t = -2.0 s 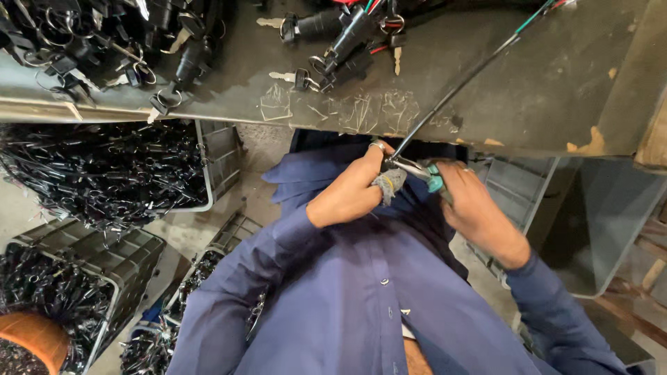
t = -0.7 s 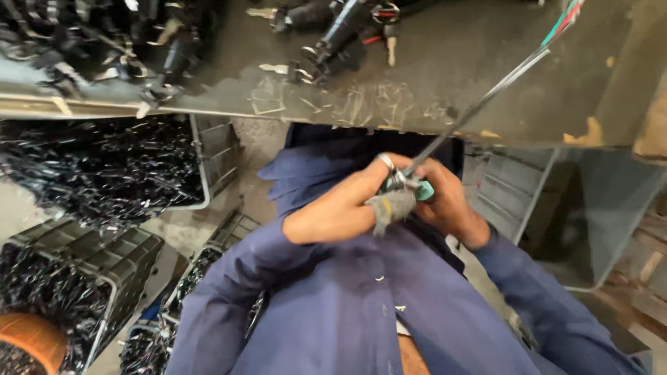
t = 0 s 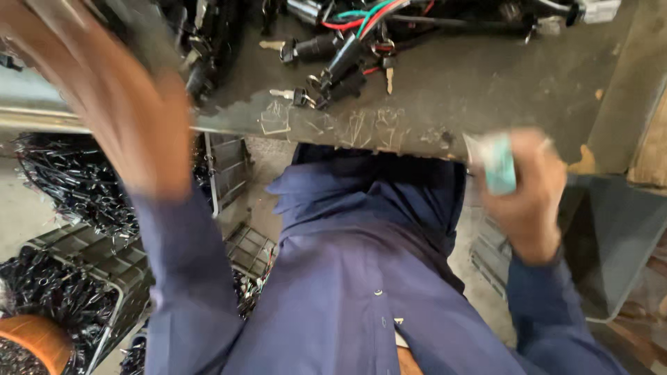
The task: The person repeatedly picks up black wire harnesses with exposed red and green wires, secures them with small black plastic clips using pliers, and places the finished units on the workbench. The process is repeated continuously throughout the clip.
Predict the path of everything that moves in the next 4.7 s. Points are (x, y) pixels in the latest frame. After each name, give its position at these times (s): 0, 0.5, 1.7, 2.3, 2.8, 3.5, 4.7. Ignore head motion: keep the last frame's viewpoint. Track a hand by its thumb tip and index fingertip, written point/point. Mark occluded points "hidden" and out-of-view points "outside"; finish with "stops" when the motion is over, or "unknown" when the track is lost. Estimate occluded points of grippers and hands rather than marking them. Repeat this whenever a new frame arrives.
teal-handled needle-nose pliers: (497, 162) (533, 53) (541, 36) stops
black wire harness with key switch: hidden outside (545, 137) (530, 104) (523, 104) (519, 163) (526, 115)
left hand: (165, 52)/(96, 13) (346, 52)/outside (430, 186)/(437, 172) (427, 167)/(432, 161) (416, 171)/(423, 154) (399, 195)/(436, 156) (421, 158)/(430, 145)
right hand: (465, 166)/(483, 147) (524, 114)/(535, 81) outside/(612, 134) outside/(639, 17) (447, 158)/(441, 141) (434, 172)/(445, 167) (428, 176)/(442, 140)

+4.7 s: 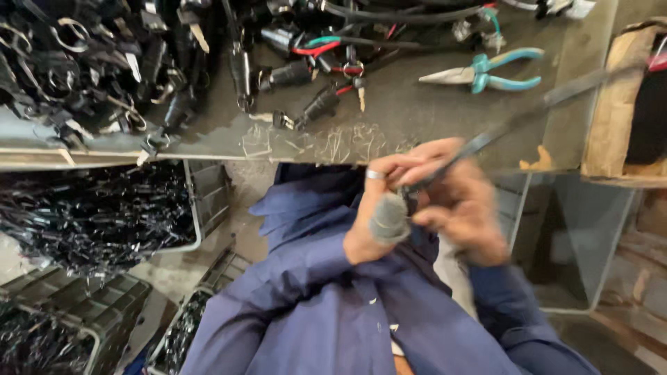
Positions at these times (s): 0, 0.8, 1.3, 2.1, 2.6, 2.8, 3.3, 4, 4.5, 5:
teal-handled needle-nose pliers: (480, 73) (427, 208) (417, 201) (398, 205) (393, 213) (400, 209) (447, 119) (494, 119) (424, 211) (406, 217)
black wire harness with key switch: (490, 138) (466, 175) (408, 110) (411, 112) (409, 117) (418, 123) hidden hidden hidden hidden
black wire harness with key switch: (401, 18) (401, 18) hidden hidden hidden hidden (399, 24) (387, 27) (433, 121) (433, 137)
left hand: (401, 180)/(408, 168) (383, 188)/(402, 172) (373, 212)/(376, 175) (354, 196)/(352, 178) (351, 206)/(355, 176) (370, 222)/(374, 183) (256, 48)/(274, 11) (361, 51)/(365, 18) (387, 199)/(384, 166) (383, 210)/(383, 176)
right hand: (408, 197)/(418, 164) (429, 219)/(424, 187) (426, 219)/(414, 178) (401, 216)/(401, 198) (388, 225)/(389, 205) (394, 219)/(391, 200) (455, 149)/(463, 114) (484, 132)/(501, 120) (422, 234)/(419, 198) (406, 227)/(409, 211)

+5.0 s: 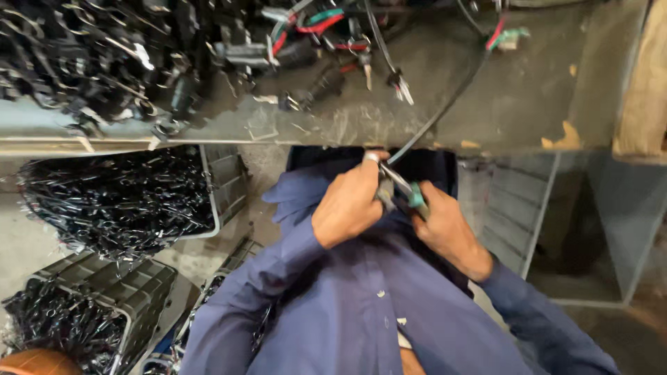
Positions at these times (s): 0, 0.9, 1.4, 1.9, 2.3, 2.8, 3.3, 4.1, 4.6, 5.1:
teal-handled needle-nose pliers: (415, 197) (418, 194) (448, 114) (480, 54) (484, 36) stops
black wire harness with key switch: hidden hidden hidden hidden (521, 82) (528, 177) (507, 155) (512, 106) (499, 151) (461, 72)
left hand: (388, 189)/(388, 154) (371, 203)/(371, 139) (139, 33)/(125, 12) outside (429, 158)/(451, 124) (422, 211)/(450, 188) (445, 207)/(453, 182) (413, 179)/(416, 156) (404, 182)/(407, 150) (382, 155)/(380, 137)
right hand: (415, 207)/(418, 190) (412, 205)/(414, 185) (438, 143)/(457, 105) (482, 98)/(491, 68) outside outside/(628, 144) outside/(573, 113) (450, 150)/(438, 143) (416, 171)/(435, 146) (402, 174)/(400, 146)

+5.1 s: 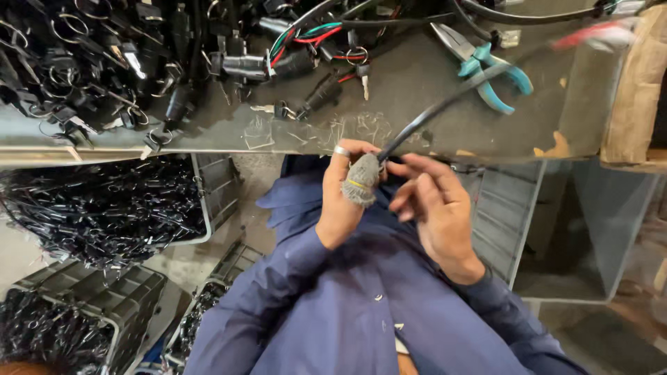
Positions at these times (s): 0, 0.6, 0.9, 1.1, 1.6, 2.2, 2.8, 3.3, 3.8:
teal-handled needle-nose pliers: (476, 61) (476, 61) (476, 61) (468, 70) (419, 203) (417, 194) (409, 196) (401, 205) (395, 202)
black wire harness with key switch: (459, 94) (470, 173) (477, 182) (425, 80) (469, 161) (426, 101) (422, 112) (427, 125) (422, 124)
left hand: (382, 171)/(380, 154) (408, 209)/(409, 185) (407, 184)/(409, 166) (382, 159)/(377, 144) (383, 180)/(393, 158) (378, 201)/(376, 167) (367, 198)/(361, 179) (353, 198)/(350, 171) (365, 204)/(361, 172)
right hand: (402, 190)/(400, 162) (406, 215)/(400, 197) (401, 224)/(410, 172) (464, 114)/(503, 89) (423, 223)/(420, 190) (430, 213)/(418, 176) (421, 205)/(409, 185) (398, 220)/(400, 196) (391, 213)/(391, 196)

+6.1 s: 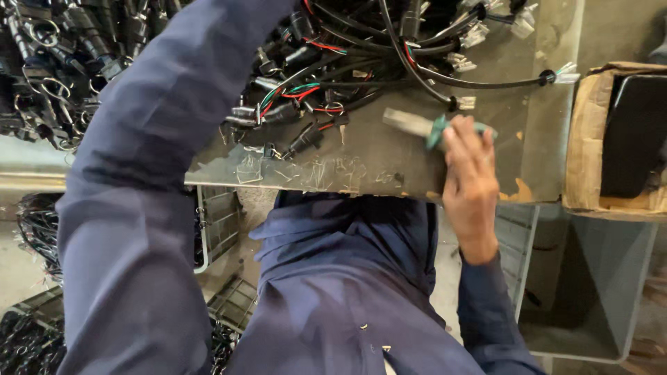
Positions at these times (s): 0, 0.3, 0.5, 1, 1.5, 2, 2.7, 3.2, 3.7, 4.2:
teal-handled needle-nose pliers: (438, 131) (451, 108) (451, 108) (451, 108) (451, 108) (451, 108) (451, 108) (451, 108) (446, 120) (401, 227)
black wire harness with key switch: hidden (401, 54) (462, 159) (486, 213) (483, 154) (480, 159) (418, 132) (443, 171) (428, 147) (437, 178)
left hand: (349, 36)/(351, 12) (412, 98)/(418, 53) (406, 218)/(421, 200) (412, 247)/(419, 232) (390, 225)/(391, 201) (383, 215)/(388, 186) (372, 194)/(372, 172) (395, 223)/(400, 199) (377, 195)/(386, 183) (370, 204)/(388, 191)
right hand: (454, 161)/(449, 139) (468, 153)/(427, 122) (608, 45)/(556, 75) (581, 181)/(517, 191) (445, 175)/(429, 177) (402, 203)/(430, 167) (387, 221)/(387, 191) (396, 230)/(397, 215) (440, 157)/(469, 143) (406, 249)/(399, 216)

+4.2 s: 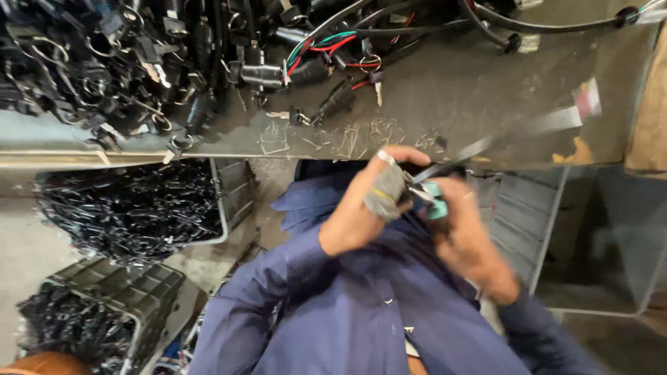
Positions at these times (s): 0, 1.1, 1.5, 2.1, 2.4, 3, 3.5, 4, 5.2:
teal-handled needle-nose pliers: (434, 201) (421, 191) (413, 197) (409, 214) (409, 198) (461, 97) (472, 75) stops
black wire harness with key switch: (479, 146) (421, 107) (440, 116) (441, 135) (435, 134) hidden hidden hidden hidden
black wire harness with key switch: hidden hidden hidden hidden hidden hidden (517, 106) (507, 182) (493, 164)
left hand: (401, 178)/(421, 163) (386, 195)/(381, 181) (366, 186)/(364, 172) (382, 219)/(386, 187) (357, 234)/(354, 200) unknown
right hand: (436, 224)/(430, 189) (439, 209)/(422, 179) (419, 208)/(421, 188) (402, 216)/(402, 198) (412, 206)/(405, 189) (470, 136)/(466, 101) (625, 86)/(540, 48) (651, 133)/(584, 168) (441, 173)/(447, 159)

